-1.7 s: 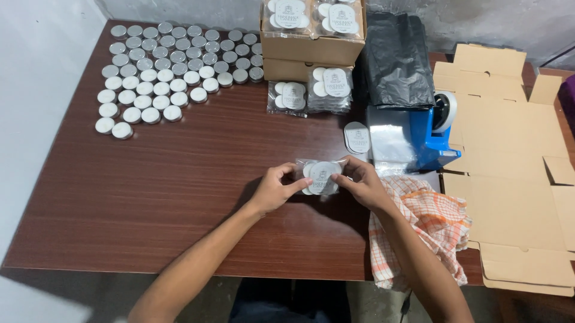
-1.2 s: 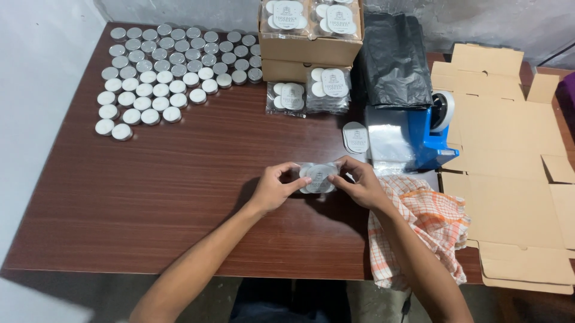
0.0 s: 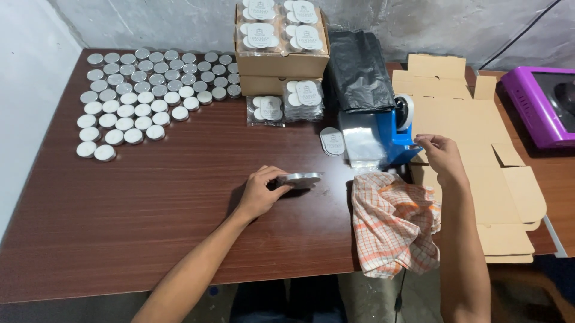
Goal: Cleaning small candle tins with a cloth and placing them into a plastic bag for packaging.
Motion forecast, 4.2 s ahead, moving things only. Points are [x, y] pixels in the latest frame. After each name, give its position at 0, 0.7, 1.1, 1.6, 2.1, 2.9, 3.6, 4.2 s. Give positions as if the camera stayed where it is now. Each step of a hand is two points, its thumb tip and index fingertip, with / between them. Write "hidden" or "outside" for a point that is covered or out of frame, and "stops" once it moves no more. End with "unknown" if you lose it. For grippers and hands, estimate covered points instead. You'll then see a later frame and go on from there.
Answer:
clear plastic bag of tealight candles with label: [300, 180] [300, 181] [301, 183] [310, 196] [308, 201] [304, 185] [244, 112] [269, 104]
left hand: [290, 188]/[291, 177] [288, 187]/[291, 178] [292, 189]/[295, 179] [300, 203]/[304, 197] [300, 208]/[303, 202] [294, 189]/[294, 179] [237, 103]/[231, 108] [259, 100]/[247, 101]
right hand: [416, 140]/[415, 142] [412, 157]/[411, 158] [397, 159]/[396, 159] [355, 182]/[352, 182] [315, 194]/[313, 193] [313, 197]/[312, 182] [309, 190]/[311, 180] [308, 195]/[309, 184]

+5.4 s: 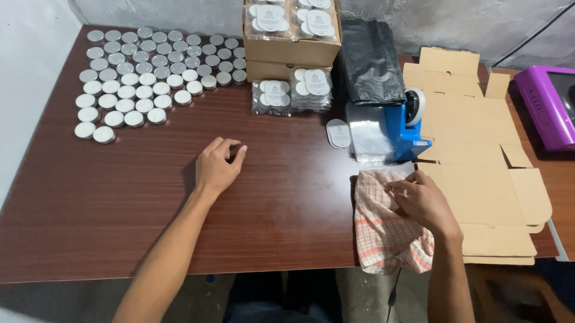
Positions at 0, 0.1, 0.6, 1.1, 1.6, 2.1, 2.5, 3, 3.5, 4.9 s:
orange and white checkered cloth: [394, 220] [394, 220] [397, 221] [382, 223] [370, 218] stops
white tealight candle tin: [156, 116] [156, 116] [156, 116] [156, 116] [156, 116] [162, 112] [296, 165] [297, 168] stops
left hand: [244, 149]/[239, 146] [243, 149]/[238, 147] [241, 149]/[241, 150] [235, 145]/[235, 145] [170, 123]/[149, 121] [171, 114]/[155, 113] [303, 175]/[294, 157] [304, 178]/[295, 161] [301, 180]/[295, 163] [298, 181]/[292, 166]
right hand: [398, 199]/[392, 185] [392, 204]/[387, 189] [424, 173]/[432, 177] [327, 213]/[322, 202] [306, 200]/[301, 190] [315, 178]/[319, 168] [310, 156]/[308, 155] [306, 174]/[302, 159] [305, 177]/[299, 161] [304, 175]/[300, 166]

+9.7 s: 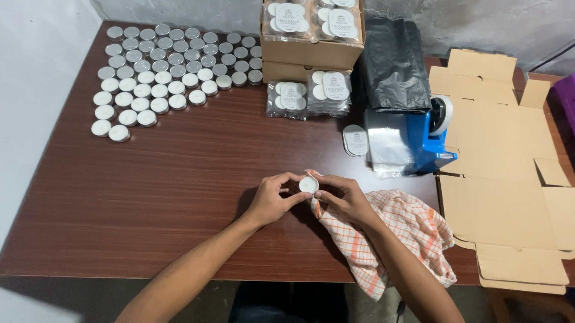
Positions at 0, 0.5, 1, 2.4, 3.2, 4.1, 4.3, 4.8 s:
right hand: [310, 194]/[305, 179] [317, 192]/[313, 185] [318, 192]/[314, 180] [321, 188]/[316, 181] [321, 189]/[319, 185] [316, 187]/[310, 173] [314, 193]/[310, 179] [320, 188]/[317, 185]

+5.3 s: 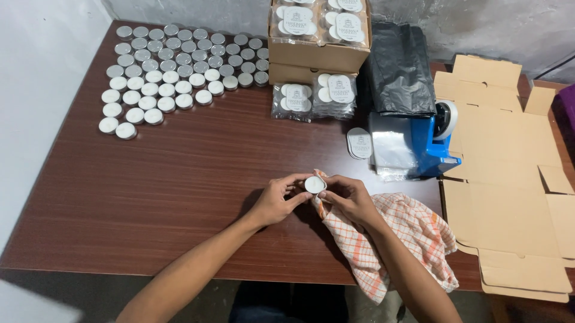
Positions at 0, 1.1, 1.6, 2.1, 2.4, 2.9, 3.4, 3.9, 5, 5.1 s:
right hand: [318, 195]/[316, 184] [319, 192]/[315, 176] [320, 193]/[317, 172] [324, 188]/[322, 183] [324, 189]/[321, 181] [319, 192]/[316, 171] [321, 191]/[318, 179] [323, 188]/[320, 182] [324, 189]/[320, 180] [321, 189]/[315, 171]

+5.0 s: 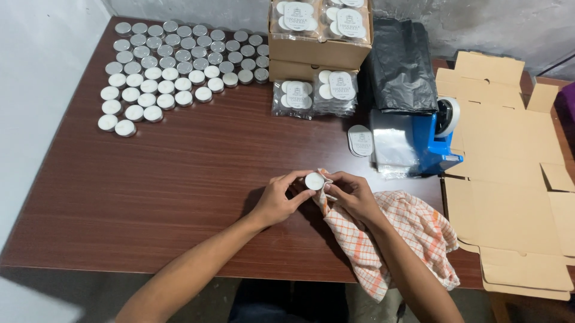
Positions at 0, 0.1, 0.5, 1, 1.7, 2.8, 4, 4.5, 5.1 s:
white tealight candle tin: [314, 181] [315, 181] [314, 182] [314, 182] [314, 181] [315, 185] [312, 185] [311, 183] [315, 168]
right hand: [325, 187]/[321, 178] [321, 187]/[315, 169] [324, 188]/[319, 174] [321, 190]/[316, 174] [323, 189]/[323, 177] [323, 191]/[316, 174] [316, 194]/[311, 176] [318, 187]/[316, 177] [320, 178]/[317, 160]

